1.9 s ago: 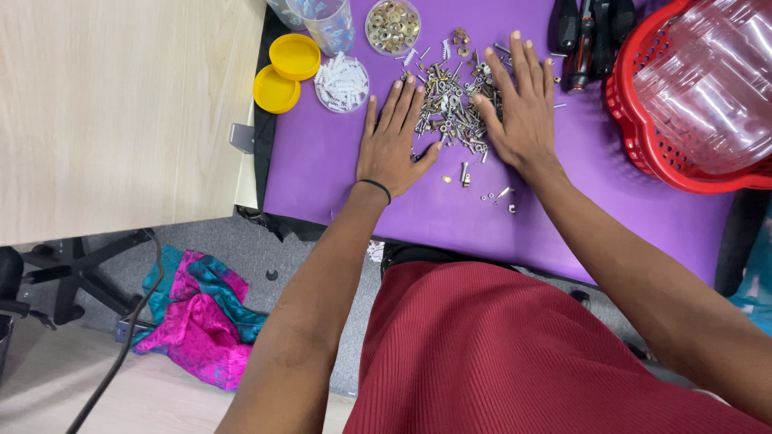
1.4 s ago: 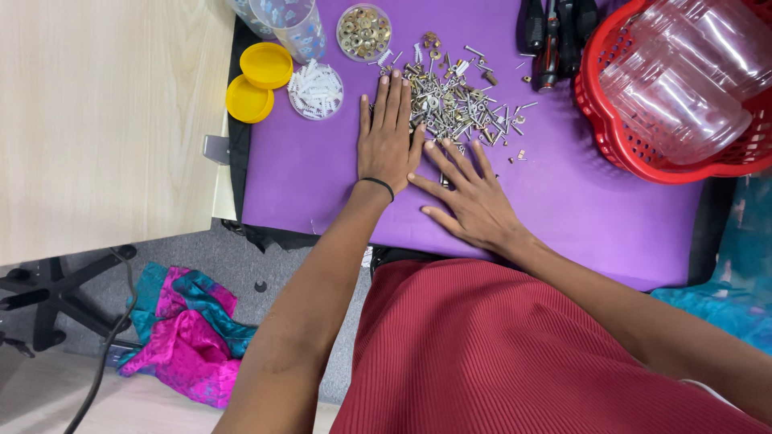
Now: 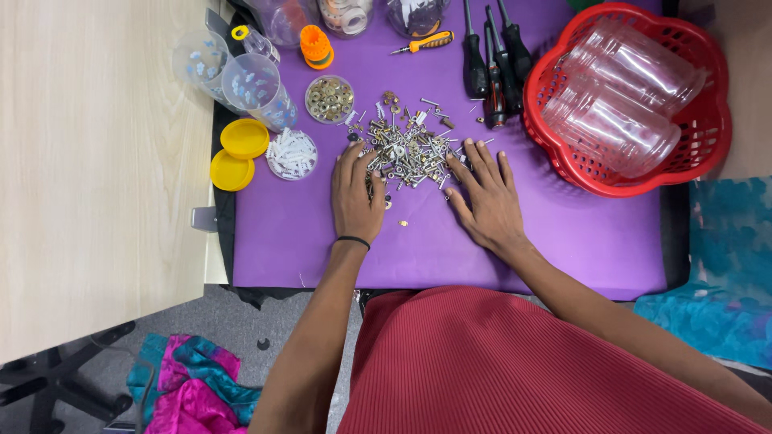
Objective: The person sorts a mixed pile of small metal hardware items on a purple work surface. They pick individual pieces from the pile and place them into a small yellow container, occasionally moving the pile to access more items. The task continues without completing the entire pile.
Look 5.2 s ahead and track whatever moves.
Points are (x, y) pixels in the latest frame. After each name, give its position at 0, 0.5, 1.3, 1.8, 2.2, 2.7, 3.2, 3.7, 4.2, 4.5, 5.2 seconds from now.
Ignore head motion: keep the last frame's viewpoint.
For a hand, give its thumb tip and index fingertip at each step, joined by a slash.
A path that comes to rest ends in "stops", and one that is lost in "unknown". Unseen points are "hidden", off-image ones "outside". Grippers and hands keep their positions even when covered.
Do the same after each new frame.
yellow plastic lid: (232, 170) (232, 170) (278, 187) (315, 189) (315, 186) (312, 184) (315, 183) (312, 186) (314, 188) (313, 188) (307, 186)
pile of small metal hardware: (407, 152) (392, 147) stops
small silver nut: hidden hidden hidden hidden hidden hidden (382, 166) (326, 185) stops
left hand: (373, 172)/(372, 152) (267, 179)/(243, 167) (296, 203)/(283, 202) (336, 203)/(305, 184) (339, 197)/(295, 172) stops
right hand: (446, 190)/(450, 154) (446, 191)/(448, 157) (446, 191)/(448, 158) (445, 190)/(449, 155) (400, 168)/(401, 161) (401, 169)/(403, 160) (382, 175)/(385, 168) (393, 173)/(392, 165) (394, 179)/(395, 172) (391, 172)/(392, 166) (392, 175)/(388, 166)

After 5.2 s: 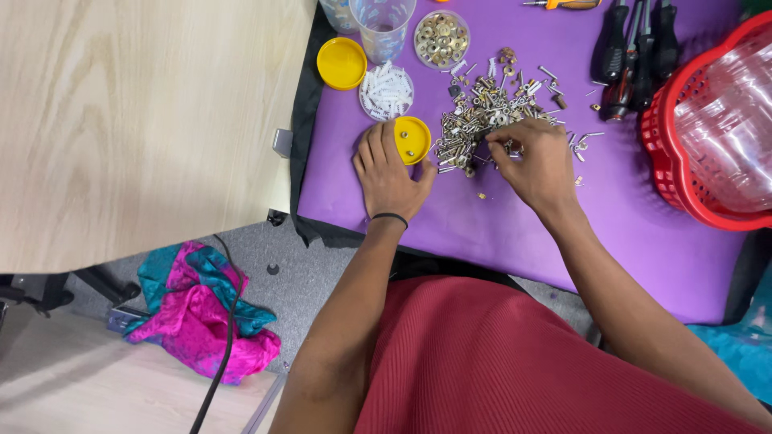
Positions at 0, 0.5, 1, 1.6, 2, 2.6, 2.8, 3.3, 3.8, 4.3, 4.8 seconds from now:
left hand: (425, 159)/(389, 122) (414, 155)/(395, 119) (412, 154)/(397, 124) (414, 156)/(400, 125) (416, 157)/(403, 126) (415, 157)/(401, 126) (416, 159)/(401, 127) (415, 159)/(402, 128) (416, 161)/(405, 126) (442, 166)/(401, 121) (437, 163)/(400, 122)
right hand: (493, 148)/(491, 139) (475, 157)/(478, 151) (472, 156)/(476, 151) (467, 161)/(473, 153) (468, 163)/(473, 156) (468, 162)/(472, 157) (470, 161)/(475, 155) (458, 142)/(460, 130) (440, 140)/(435, 125) (508, 112)/(505, 103) (483, 107)/(487, 104)

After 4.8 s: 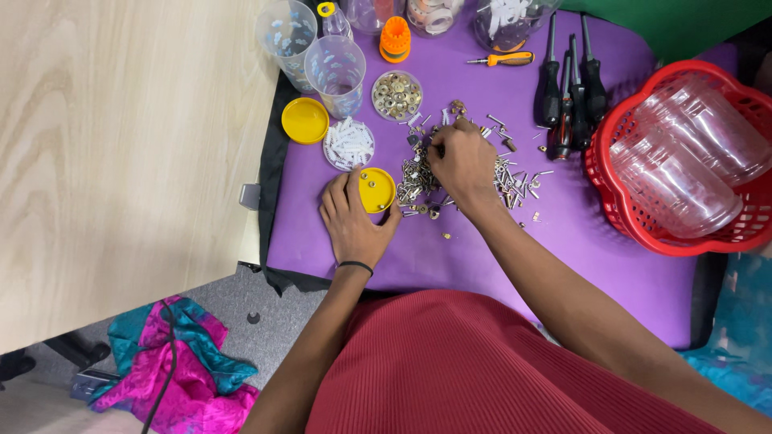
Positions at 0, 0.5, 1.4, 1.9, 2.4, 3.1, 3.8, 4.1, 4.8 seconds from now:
right hand: (434, 149)/(438, 146) (415, 150)/(419, 144) (480, 141)/(474, 133) (455, 142)/(455, 134) (459, 141)/(458, 135) (461, 148)/(459, 138) (459, 125)/(462, 123) (388, 180)/(388, 172) (442, 150)/(445, 143)

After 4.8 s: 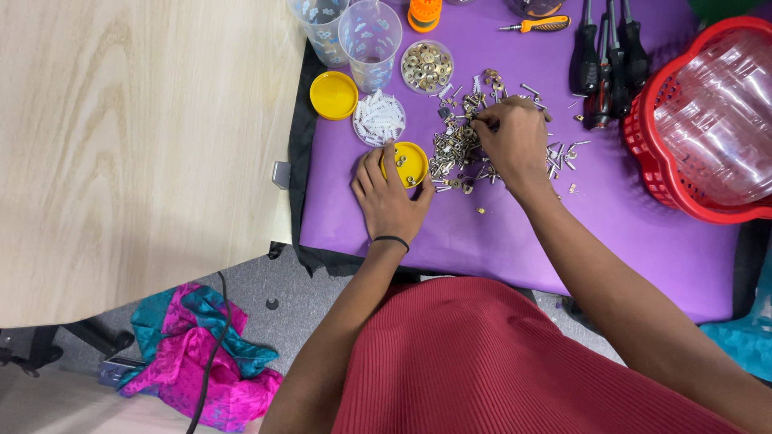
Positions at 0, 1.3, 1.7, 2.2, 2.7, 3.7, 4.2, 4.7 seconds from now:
right hand: (479, 123)/(482, 116) (479, 118)/(480, 113) (411, 162)/(413, 147) (498, 92)/(498, 83) (484, 109)/(486, 103) (500, 113)/(497, 104) (495, 110)/(502, 110) (496, 114)/(503, 114)

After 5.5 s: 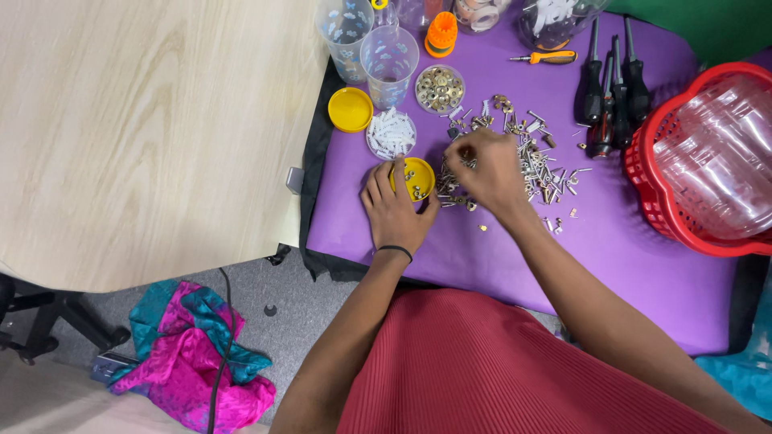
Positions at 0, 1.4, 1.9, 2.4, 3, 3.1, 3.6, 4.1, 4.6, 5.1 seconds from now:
left hand: (433, 191)/(398, 157) (430, 195)/(399, 161) (431, 195)/(399, 161) (430, 195)/(399, 162) (430, 196)/(397, 162) (430, 196)/(397, 161) (430, 196)/(397, 161) (428, 200)/(396, 163) (432, 201)/(398, 164) (362, 194)/(341, 172)
right hand: (453, 155)/(455, 151) (533, 145)/(534, 140) (531, 140)/(530, 136) (529, 130)/(532, 127) (523, 128)/(528, 118) (524, 129)/(526, 120) (513, 132)/(518, 125) (416, 175)/(410, 164) (545, 125)/(545, 111) (520, 137)/(527, 131)

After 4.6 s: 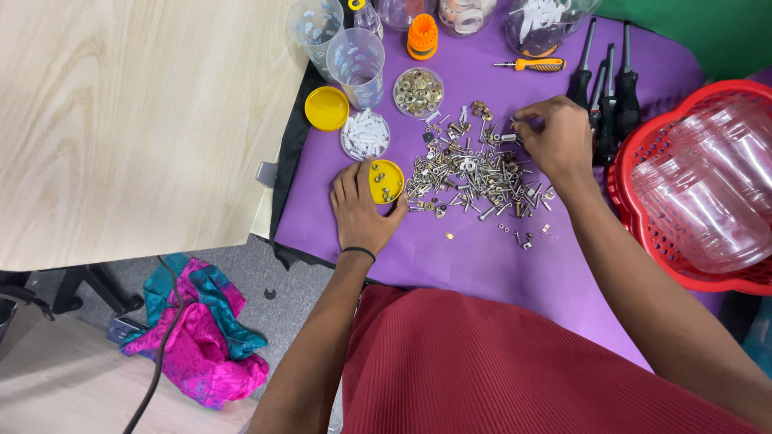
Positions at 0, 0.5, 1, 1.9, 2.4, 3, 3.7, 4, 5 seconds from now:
left hand: (403, 197)/(369, 158) (333, 187)/(313, 163) (335, 189)/(314, 164) (336, 189)/(317, 166) (338, 189)/(318, 166) (341, 190)/(324, 166) (371, 199)/(345, 159) (383, 201)/(354, 159) (386, 203)/(357, 166)
right hand: (518, 126)/(519, 113) (496, 138)/(504, 133) (467, 139)/(473, 134) (532, 135)/(537, 130) (522, 132)/(528, 128) (513, 132)/(518, 132) (412, 180)/(414, 169) (509, 193)/(512, 185) (506, 176)/(510, 174)

